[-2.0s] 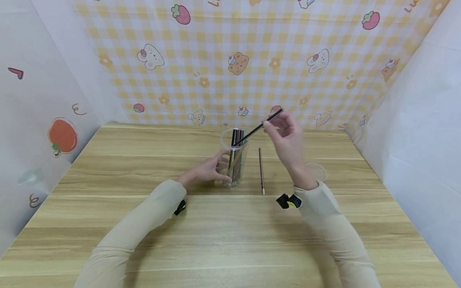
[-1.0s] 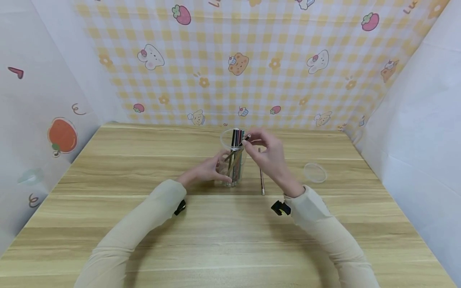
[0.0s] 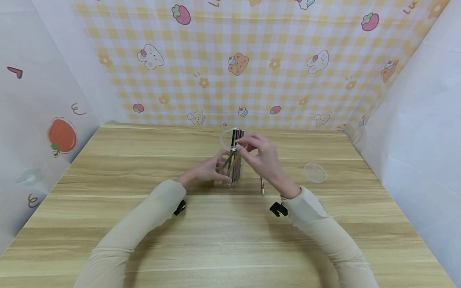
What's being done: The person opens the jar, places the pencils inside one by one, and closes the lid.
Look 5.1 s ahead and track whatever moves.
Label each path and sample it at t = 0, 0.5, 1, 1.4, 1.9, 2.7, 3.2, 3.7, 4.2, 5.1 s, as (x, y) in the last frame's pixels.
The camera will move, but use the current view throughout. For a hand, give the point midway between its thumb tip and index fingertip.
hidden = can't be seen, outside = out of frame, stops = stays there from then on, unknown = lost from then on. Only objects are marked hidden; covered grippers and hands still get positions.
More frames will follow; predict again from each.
red pencil: (261, 176) (261, 176) (261, 176) (261, 176) (262, 171) (265, 171) (266, 157) (266, 137) (266, 132) (287, 116)
right hand: (235, 145) (259, 130) (261, 149) (260, 155) (257, 158) (259, 159) (261, 140) (265, 128) (267, 126) (298, 110)

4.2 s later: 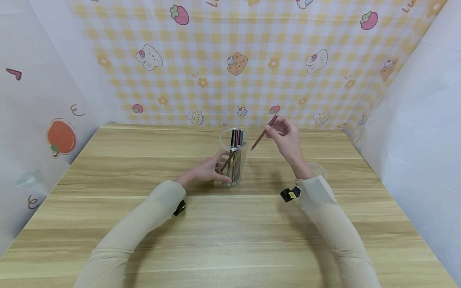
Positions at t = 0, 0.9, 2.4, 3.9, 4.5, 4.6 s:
red pencil: (264, 132) (285, 115) (241, 146) (228, 160) stops
right hand: (266, 126) (297, 110) (248, 137) (235, 146) (236, 145) (240, 142)

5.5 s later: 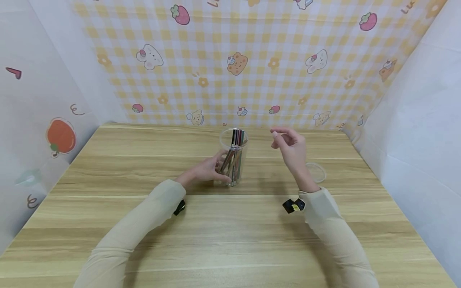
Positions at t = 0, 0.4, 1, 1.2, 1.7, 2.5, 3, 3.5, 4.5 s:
clear round plastic lid: (315, 172) (315, 172) (315, 172) (315, 172) (315, 172) (315, 172) (314, 167) (309, 158) (288, 152)
right hand: (271, 132) (279, 140) (298, 153) (304, 158) (315, 165) (314, 173) (315, 167) (308, 158) (288, 150)

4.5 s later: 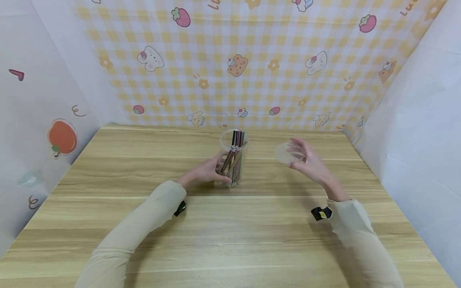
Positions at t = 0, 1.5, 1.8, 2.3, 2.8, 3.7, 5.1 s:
clear round plastic lid: (288, 153) (262, 138) (248, 131) (239, 133) (234, 136) stops
right hand: (288, 151) (262, 135) (249, 128) (233, 134) (226, 137) (220, 139) (229, 135)

